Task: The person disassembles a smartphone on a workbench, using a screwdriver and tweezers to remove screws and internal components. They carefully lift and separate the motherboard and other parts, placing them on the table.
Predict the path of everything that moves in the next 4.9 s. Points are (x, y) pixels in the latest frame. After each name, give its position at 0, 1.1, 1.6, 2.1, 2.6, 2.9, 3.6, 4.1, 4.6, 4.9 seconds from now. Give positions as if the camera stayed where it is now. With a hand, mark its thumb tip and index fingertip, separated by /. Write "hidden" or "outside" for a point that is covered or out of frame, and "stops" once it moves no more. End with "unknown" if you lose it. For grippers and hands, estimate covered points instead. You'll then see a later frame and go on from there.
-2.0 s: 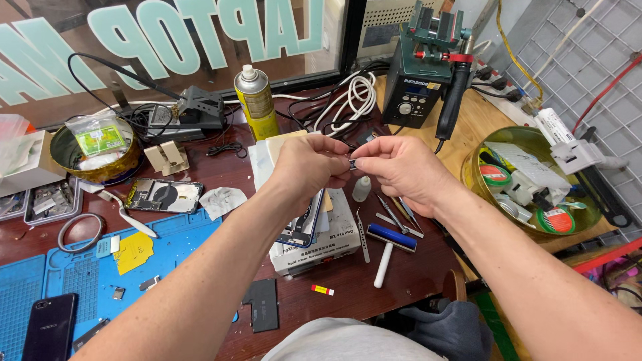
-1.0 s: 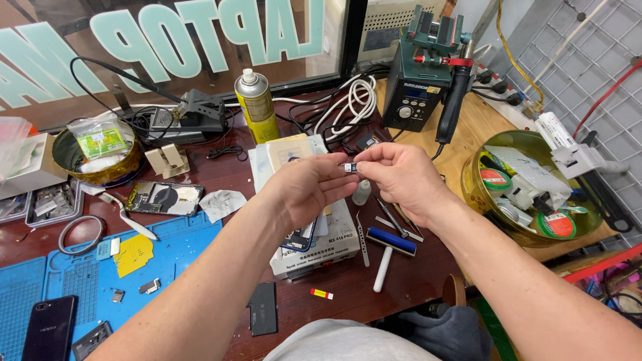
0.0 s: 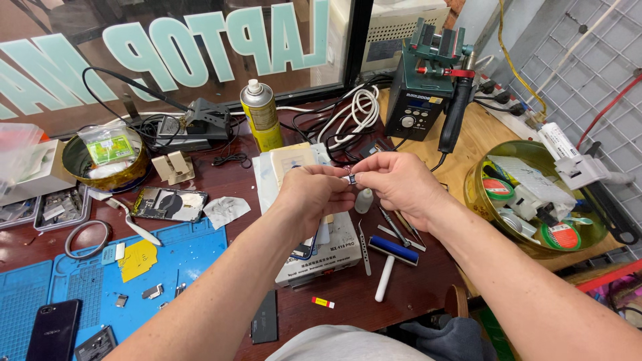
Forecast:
curved metal tweezers: (364, 249) (364, 249) (364, 249) (364, 249) (364, 249) (364, 249) (364, 249) (359, 216) (324, 192) (322, 193)
opened blue smartphone with exposed motherboard: (305, 241) (305, 241) (305, 241) (305, 241) (305, 241) (305, 241) (283, 214) (275, 210) (255, 207) (248, 208)
left hand: (345, 180)/(347, 176) (277, 176)/(275, 166) (273, 194)/(275, 187) (324, 161)/(328, 162) (317, 164)/(314, 164) (284, 186)/(287, 187) (317, 218)/(274, 201) (324, 222)/(280, 197) stops
right hand: (357, 178)/(354, 174) (332, 175)/(329, 170) (328, 172)/(329, 167) (356, 126)/(345, 115) (348, 176)/(348, 180) (335, 197)/(335, 197) (357, 236)/(366, 230) (361, 209)/(365, 210) (334, 198)/(328, 192) (334, 195)/(327, 193)

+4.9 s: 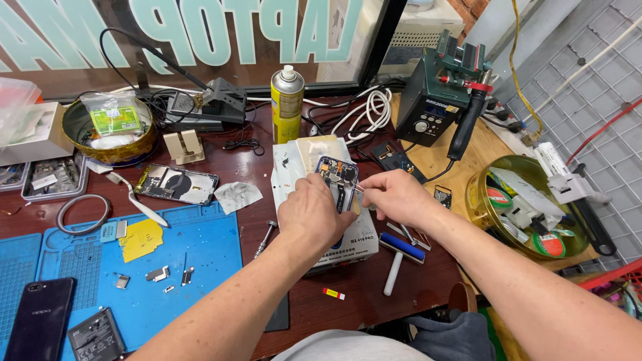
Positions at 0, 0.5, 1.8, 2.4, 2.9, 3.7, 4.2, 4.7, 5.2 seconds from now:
curved metal tweezers: (361, 190) (361, 186) (364, 188) (366, 191) (357, 165) (343, 167) (344, 150) (373, 172) (368, 182)
opened blue smartphone with exposed motherboard: (337, 196) (338, 196) (344, 199) (347, 197) (343, 197) (339, 198) (339, 199) (348, 198) (362, 189)
left hand: (356, 218)/(313, 188) (356, 218)/(312, 188) (358, 216)/(310, 191) (358, 218)/(312, 188) (356, 219)/(314, 188) (357, 218)/(312, 192) (356, 221)/(312, 189) (347, 197)/(310, 181) (359, 214)/(319, 186)
right hand: (366, 194)/(356, 191) (368, 187)/(359, 184) (366, 188)/(360, 185) (364, 193)/(360, 186) (354, 172)/(349, 159) (339, 173)/(336, 164) (347, 157)/(350, 149) (374, 177)/(371, 178) (367, 186)/(357, 184)

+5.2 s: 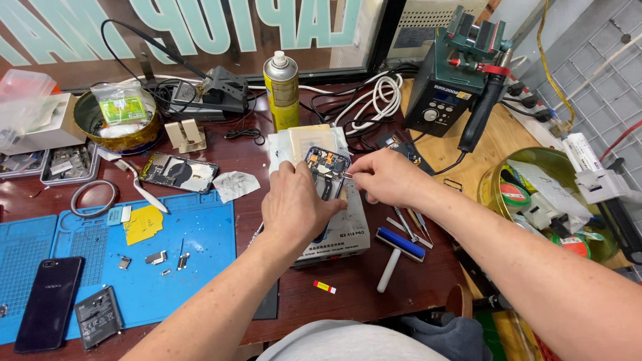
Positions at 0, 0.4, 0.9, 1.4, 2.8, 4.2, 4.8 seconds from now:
curved metal tweezers: (350, 176) (351, 179) (350, 181) (349, 182) (347, 182) (335, 184) (342, 161)
opened blue smartphone with exposed motherboard: (326, 186) (328, 188) (326, 189) (314, 193) (318, 190) stops
left hand: (345, 209)/(305, 178) (346, 211)/(306, 178) (347, 208)/(305, 180) (295, 184)/(299, 167) (336, 213)/(298, 170) (334, 205)/(298, 171) (334, 211)/(297, 171)
right hand: (357, 179)/(349, 177) (357, 182)/(352, 178) (355, 184)/(351, 179) (352, 187)/(347, 186) (350, 183)/(347, 179) (339, 193)/(338, 183) (347, 162)/(345, 159)

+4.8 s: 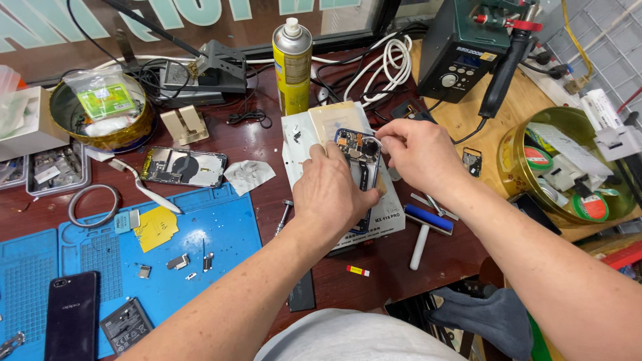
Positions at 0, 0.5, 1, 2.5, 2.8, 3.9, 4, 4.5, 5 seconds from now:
curved metal tweezers: (377, 140) (372, 141) (386, 126) (370, 122) (363, 133) (389, 142) (390, 145) (392, 151) (392, 163)
opened blue smartphone with exposed motherboard: (359, 175) (358, 176) (358, 177) (357, 176) (359, 173) (357, 176) (357, 178) (347, 182) (349, 185)
left hand: (379, 196)/(332, 156) (378, 195)/(332, 157) (378, 197)/(332, 157) (377, 197)/(333, 157) (377, 196)/(334, 155) (369, 193)/(335, 169) (362, 194)/(338, 176) (350, 136)/(346, 126) (343, 135)/(340, 123)
right hand: (384, 142)/(380, 138) (377, 142)/(374, 136) (372, 140)/(369, 126) (370, 141)/(360, 123) (361, 143)/(356, 126) (385, 154)/(388, 144) (386, 155)/(388, 150) (379, 160)/(373, 140) (395, 167)/(384, 158)

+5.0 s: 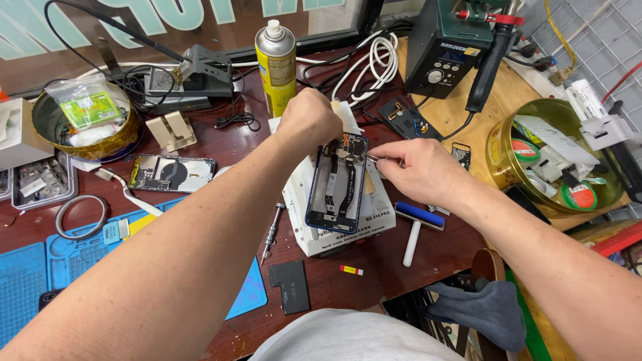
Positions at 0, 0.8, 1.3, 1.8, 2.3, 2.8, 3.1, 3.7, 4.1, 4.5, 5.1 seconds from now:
curved metal tweezers: (379, 159) (372, 160) (371, 161) (370, 165) (375, 165) (378, 169) (388, 151) (377, 161) (376, 166) (378, 170) (388, 185)
left hand: (331, 134)/(328, 122) (337, 134)/(327, 122) (333, 135)/(324, 126) (337, 136)/(323, 126) (347, 148)/(336, 126) (350, 166)/(334, 142) stops
right hand: (381, 163)/(371, 155) (377, 165)/(373, 160) (380, 166)/(373, 160) (377, 169)/(374, 161) (375, 169)/(374, 161) (373, 172)/(371, 164) (376, 160)/(374, 136) (369, 167)/(370, 161) (378, 171)/(374, 163) (379, 170)/(371, 168) (377, 166)/(369, 167)

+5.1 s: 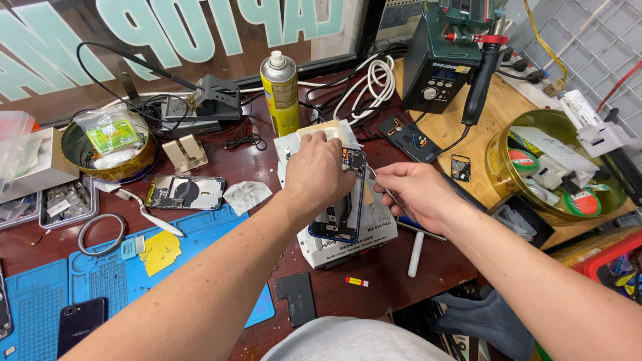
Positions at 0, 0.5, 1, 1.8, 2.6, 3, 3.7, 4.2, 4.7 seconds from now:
curved metal tweezers: (390, 196) (380, 176) (390, 191) (389, 191) (374, 161) (372, 164) (375, 162) stops
left hand: (349, 177)/(335, 155) (350, 175)/(337, 154) (350, 172)/(336, 153) (352, 175)/(336, 153) (350, 173)/(335, 156) (366, 197)/(327, 149) (371, 206)/(324, 175) stops
right hand: (379, 177)/(372, 179) (380, 178)/(372, 177) (379, 179)/(371, 178) (379, 178)/(371, 175) (362, 177)/(362, 148) (363, 173)/(361, 146) (360, 174)/(362, 147) stops

